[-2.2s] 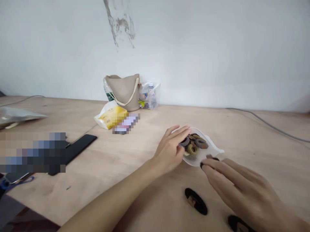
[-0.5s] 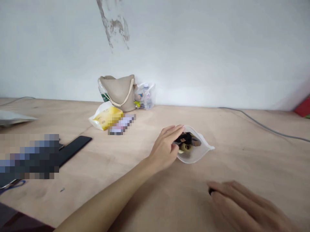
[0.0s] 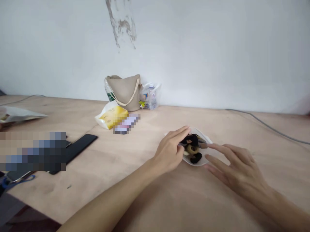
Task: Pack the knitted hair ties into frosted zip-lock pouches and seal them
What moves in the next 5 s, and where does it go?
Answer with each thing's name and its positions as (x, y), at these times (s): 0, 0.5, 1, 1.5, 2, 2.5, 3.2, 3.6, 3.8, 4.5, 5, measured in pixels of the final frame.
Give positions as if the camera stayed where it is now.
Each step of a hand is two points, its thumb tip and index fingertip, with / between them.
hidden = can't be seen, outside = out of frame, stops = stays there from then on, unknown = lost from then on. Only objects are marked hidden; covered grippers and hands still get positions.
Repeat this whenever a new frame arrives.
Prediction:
frosted zip-lock pouch: (196, 147) (196, 145) (206, 156) (215, 141) (221, 178) (213, 179) (218, 176) (226, 178) (203, 168) (212, 179) (212, 168)
left hand: (178, 146)/(194, 130) (180, 124)/(180, 115) (194, 131)/(191, 122) (183, 126)/(183, 130) (224, 174)/(209, 146) (220, 183)/(204, 153) (174, 176)/(179, 173) (184, 184)/(186, 190) (165, 173)/(172, 179) (186, 171)/(181, 158) (179, 164)/(178, 167)
right hand: (210, 164)/(208, 160) (229, 137)/(227, 128) (236, 142)/(231, 145) (262, 139)/(257, 142) (204, 177)/(198, 153) (208, 191)/(216, 154) (219, 202)/(213, 191) (198, 193)/(192, 199) (254, 210)/(242, 210) (241, 176)/(237, 183) (242, 184)/(229, 178)

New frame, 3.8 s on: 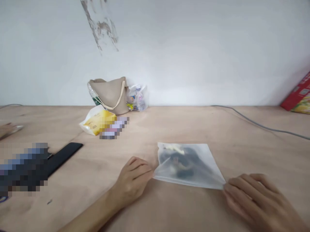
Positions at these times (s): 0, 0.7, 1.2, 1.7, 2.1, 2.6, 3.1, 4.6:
frosted zip-lock pouch: (186, 166) (195, 175) (195, 164) (185, 128) (178, 127) (192, 131) (187, 137) (177, 137)
left hand: (150, 175)/(158, 181) (169, 171)/(166, 159) (163, 165)/(164, 168) (166, 134)/(162, 140) (161, 129)/(163, 131) (166, 134)/(169, 136) (165, 137)/(164, 145) (163, 136)/(162, 138)
right hand: (230, 199)/(221, 200) (219, 169)/(218, 176) (221, 176)/(211, 171) (208, 139)/(206, 144) (198, 133)/(189, 133) (190, 145)/(180, 148) unknown

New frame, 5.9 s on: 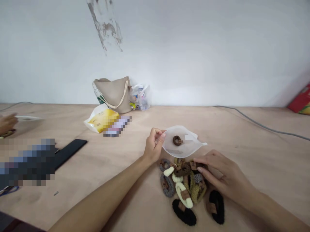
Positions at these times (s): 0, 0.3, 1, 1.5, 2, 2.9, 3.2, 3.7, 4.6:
brown knitted hair tie: (196, 166) (190, 146) (171, 144) (171, 144) (171, 144) (171, 144) (171, 144) hidden hidden
brown knitted hair tie: (182, 170) (182, 170) (183, 150) (175, 145) (175, 145) (175, 145) (175, 145) (175, 145) hidden
brown knitted hair tie: hidden hidden hidden hidden (206, 182) (203, 163) (200, 163) (175, 138) hidden
olive knitted hair tie: (200, 164) (200, 164) (200, 164) (200, 164) (200, 164) (200, 164) (200, 164) (200, 164) (177, 143)
right hand: (203, 169)/(193, 162) (204, 159)/(198, 157) (191, 157)/(185, 157) (209, 206)/(204, 210) (212, 202)/(201, 194) (212, 172)/(206, 165) (206, 171)/(200, 171) (205, 158)/(198, 152) (193, 168)/(181, 166)

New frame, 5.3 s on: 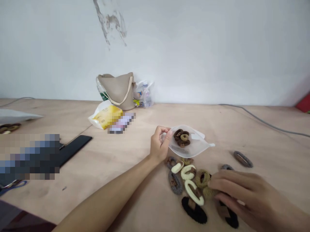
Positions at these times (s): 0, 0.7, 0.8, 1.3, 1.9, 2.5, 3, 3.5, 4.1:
grey knitted hair tie: (243, 159) (243, 159) (243, 159) (243, 159) (243, 159) (243, 159) (243, 159) (225, 172) (167, 140)
olive knitted hair tie: (203, 178) (199, 176) (198, 156) (188, 148) (188, 148) (188, 148) (188, 148) (188, 148) hidden
olive knitted hair tie: (186, 161) (186, 161) (186, 161) (185, 161) (198, 161) (196, 140) (196, 140) (196, 140) hidden
left hand: (171, 132)/(169, 135) (172, 133)/(170, 136) (172, 133)/(170, 137) (171, 133)/(170, 137) (171, 133)/(170, 136) (172, 134)/(171, 138) (172, 134)/(171, 138) (173, 135)/(172, 139) (173, 136)/(173, 140)
right hand: (222, 192)/(209, 192) (214, 183)/(202, 181) (214, 167)/(203, 167) (197, 173)/(183, 168) (210, 171)/(198, 170) (215, 182)/(202, 178) (237, 180)/(232, 158) (230, 181)/(219, 165) (193, 151)/(184, 150)

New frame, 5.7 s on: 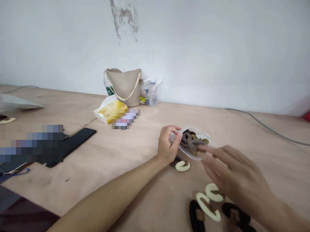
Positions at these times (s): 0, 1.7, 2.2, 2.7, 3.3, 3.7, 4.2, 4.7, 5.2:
black knitted hair tie: (197, 217) (197, 217) (197, 217) (197, 217) (197, 217) (197, 217) (197, 217) (194, 197) hidden
black knitted hair tie: (246, 229) hidden (189, 133) hidden hidden hidden hidden hidden hidden
black knitted hair tie: (236, 213) (236, 213) (236, 213) (221, 183) (207, 153) hidden hidden hidden hidden
cream knitted hair tie: (208, 206) (208, 206) (208, 206) (208, 206) (208, 206) (208, 206) (208, 206) (208, 206) (187, 168)
cream knitted hair tie: (215, 192) (215, 192) (215, 192) (215, 192) (215, 192) (206, 182) (197, 142) (192, 146) (192, 146)

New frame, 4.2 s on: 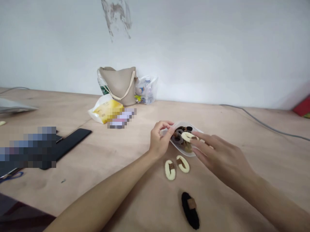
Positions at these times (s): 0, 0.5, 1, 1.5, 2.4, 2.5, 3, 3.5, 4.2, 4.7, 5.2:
frosted zip-lock pouch: (186, 137) (189, 141) (190, 138) (185, 138) (189, 140) (189, 140) (189, 140) (187, 136) (198, 147) (207, 155) (204, 155)
black knitted hair tie: (190, 210) (188, 191) hidden hidden hidden hidden hidden hidden hidden hidden hidden
cream knitted hair tie: (183, 164) (183, 164) (182, 163) (182, 129) (176, 128) (176, 128) (176, 128) (176, 128) hidden hidden hidden
cream knitted hair tie: (170, 169) (170, 169) (170, 169) (170, 169) (170, 176) (174, 175) (173, 177) (189, 144) hidden hidden hidden
left hand: (174, 128)/(172, 132) (174, 129)/(172, 134) (175, 129)/(173, 134) (173, 128)/(172, 133) (173, 128)/(171, 132) (174, 128)/(172, 133) (173, 128)/(171, 133) (171, 123)/(170, 128) (176, 133)/(171, 142) (171, 128)/(171, 140) (242, 142)/(236, 146)
right hand: (205, 152)/(195, 147) (210, 210)/(193, 200) (196, 176)/(183, 171) (193, 146)/(183, 139) (176, 183)/(169, 182) (177, 187)/(171, 188) (180, 178)/(178, 181) (208, 150)/(204, 145) (235, 135)/(229, 137) (245, 133)/(237, 141) (243, 144)/(238, 152)

